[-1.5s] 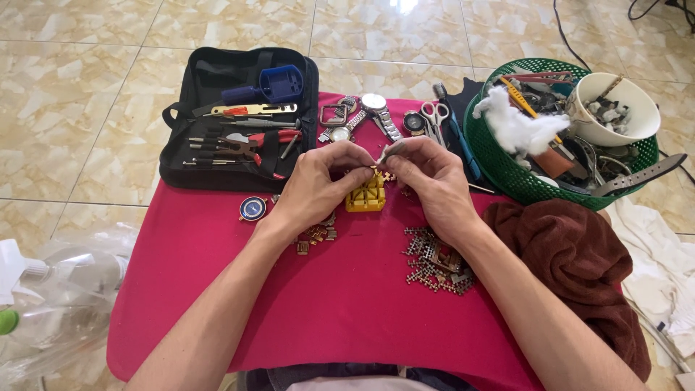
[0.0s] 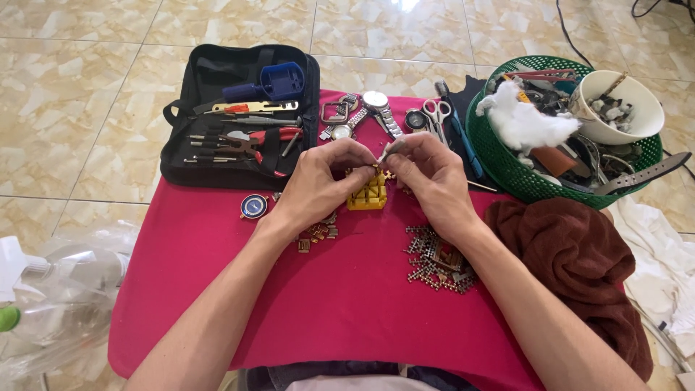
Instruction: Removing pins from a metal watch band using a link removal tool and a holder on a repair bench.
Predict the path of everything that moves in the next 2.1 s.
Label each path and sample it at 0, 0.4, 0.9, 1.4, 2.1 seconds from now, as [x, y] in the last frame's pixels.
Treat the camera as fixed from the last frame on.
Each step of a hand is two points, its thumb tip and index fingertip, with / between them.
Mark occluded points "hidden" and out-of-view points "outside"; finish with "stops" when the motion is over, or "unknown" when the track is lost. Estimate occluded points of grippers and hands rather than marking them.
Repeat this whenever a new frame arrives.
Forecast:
left hand: [367, 176]/[375, 162] [370, 179]/[375, 163] [360, 171]/[362, 161] [361, 175]/[364, 168] [352, 169]/[364, 162]

